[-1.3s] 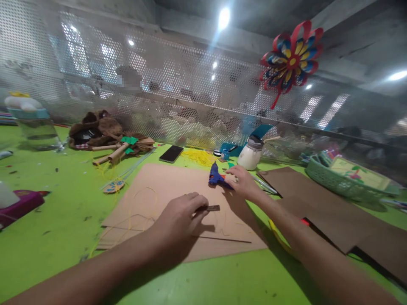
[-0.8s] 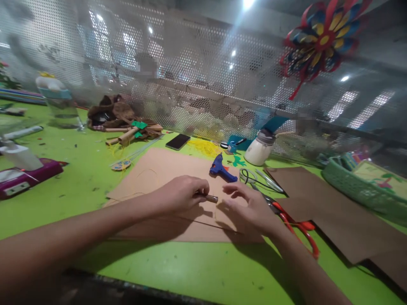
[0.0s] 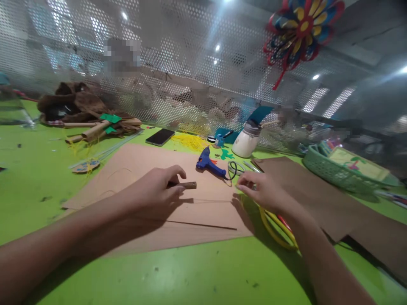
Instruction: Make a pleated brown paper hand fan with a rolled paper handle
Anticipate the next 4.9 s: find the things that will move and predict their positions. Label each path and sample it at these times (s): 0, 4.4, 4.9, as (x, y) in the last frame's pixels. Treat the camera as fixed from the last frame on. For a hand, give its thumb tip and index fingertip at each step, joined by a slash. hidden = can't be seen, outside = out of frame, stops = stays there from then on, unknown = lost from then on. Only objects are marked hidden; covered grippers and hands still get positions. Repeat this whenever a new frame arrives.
small brown paper sheet for the handle: (293, 182) hidden (288, 161)

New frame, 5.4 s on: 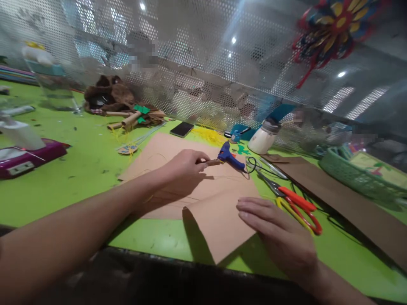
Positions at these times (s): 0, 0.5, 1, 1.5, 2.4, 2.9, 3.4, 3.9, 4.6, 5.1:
pleated brown paper with yellow string: hidden (208, 160) (210, 165) (212, 169) (211, 183) (206, 177) (196, 193) (197, 195) stops
small brown paper sheet for the handle: (223, 220) (234, 202) (231, 201) (231, 204) (223, 189) (224, 191) (224, 191) (222, 188) stops
right hand: (259, 225)/(239, 219) (246, 231)/(231, 222) (229, 244)/(213, 220) (257, 233)/(239, 222) (231, 208)/(226, 209) (227, 190)/(222, 186) (257, 201)/(253, 208) (228, 211)/(228, 215) (228, 211)/(225, 218) (224, 211)/(224, 216)

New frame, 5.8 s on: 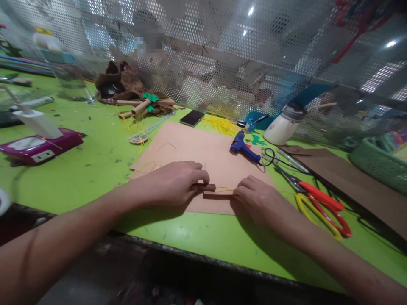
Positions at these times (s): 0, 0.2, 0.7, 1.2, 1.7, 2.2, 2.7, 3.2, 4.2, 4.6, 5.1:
small brown paper sheet for the handle: (230, 181) (230, 181) (229, 181) (227, 181) (226, 183) (226, 183) (226, 183) (220, 184) (216, 185) stops
right hand: (238, 198)/(239, 205) (237, 196)/(239, 204) (236, 193)/(239, 200) (227, 196)/(229, 206) (228, 199)/(229, 211) (229, 199)/(229, 211) (228, 199)/(229, 210) (228, 185)/(227, 193) (217, 185)/(218, 191) (217, 185)/(225, 190) (218, 186)/(226, 189)

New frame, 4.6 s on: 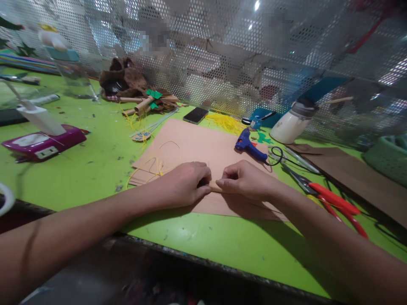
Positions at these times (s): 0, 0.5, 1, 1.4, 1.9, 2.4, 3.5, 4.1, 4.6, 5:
small brown paper sheet for the handle: (218, 185) (218, 187) (220, 187) (222, 188) (223, 188) (221, 188) (229, 188) (220, 187) stops
left hand: (210, 187)/(209, 187) (212, 187)/(210, 193) (213, 187)/(211, 193) (212, 187)/(212, 193) (213, 187)/(213, 194) (213, 187)/(213, 193) (212, 185)/(211, 190) stops
right hand: (220, 184)/(229, 190) (222, 186)/(230, 189) (226, 190)/(229, 194) (229, 188)/(231, 193) (230, 189)/(234, 192) (225, 185)/(235, 191) (246, 186)/(244, 191) (226, 190)/(223, 192) (227, 187)/(219, 187) (226, 187)/(217, 189)

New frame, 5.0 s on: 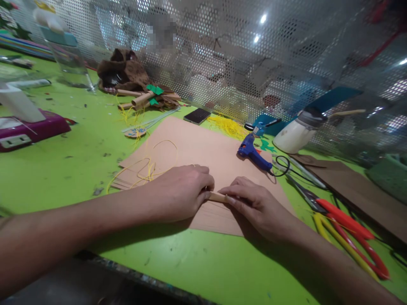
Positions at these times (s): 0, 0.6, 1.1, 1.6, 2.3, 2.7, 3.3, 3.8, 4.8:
small brown paper sheet for the handle: (218, 196) (218, 195) (219, 196) (221, 196) (226, 197) (225, 195) (232, 196) (234, 194) (235, 195)
left hand: (211, 192)/(207, 199) (211, 190)/(211, 193) (214, 192)/(213, 198) (217, 195)/(210, 201) (215, 195)/(206, 201) (217, 192)/(207, 199) (217, 191)/(209, 199) (219, 193)/(213, 203) (222, 194)/(224, 201)
right hand: (227, 198)/(216, 199) (226, 196)/(215, 198) (225, 194)/(219, 198) (227, 193)/(218, 194) (239, 199)/(235, 200) (241, 198)/(234, 198) (251, 199)/(241, 194) (247, 193)/(237, 197) (251, 196)/(237, 193)

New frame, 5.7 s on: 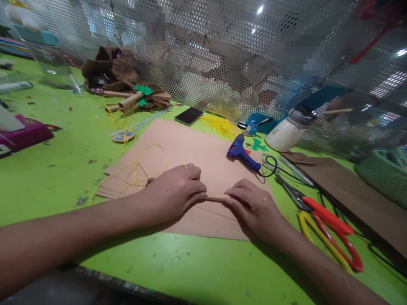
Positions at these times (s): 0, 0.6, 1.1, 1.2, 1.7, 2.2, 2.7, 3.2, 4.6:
pleated brown paper with yellow string: (151, 181) (152, 183) (153, 182) (154, 181) (153, 178) (153, 176) (155, 171) (155, 172) (157, 168)
small brown paper sheet for the handle: (217, 197) (217, 197) (220, 197) (221, 196) (220, 194) (220, 194) (217, 190) (216, 188) (221, 186)
left hand: (209, 194)/(199, 201) (208, 192)/(199, 200) (207, 195)/(204, 196) (209, 196)/(205, 197) (206, 187)/(202, 195) (204, 192)/(200, 193) (201, 187)/(198, 190) (203, 186)/(197, 190) (205, 180)/(202, 184)
right hand: (227, 200)/(222, 201) (229, 200)/(222, 197) (234, 200)/(228, 201) (234, 200)/(229, 203) (235, 199)/(231, 201) (236, 196)/(234, 206) (237, 193)/(229, 190) (236, 192)/(230, 194) (245, 189)/(238, 190)

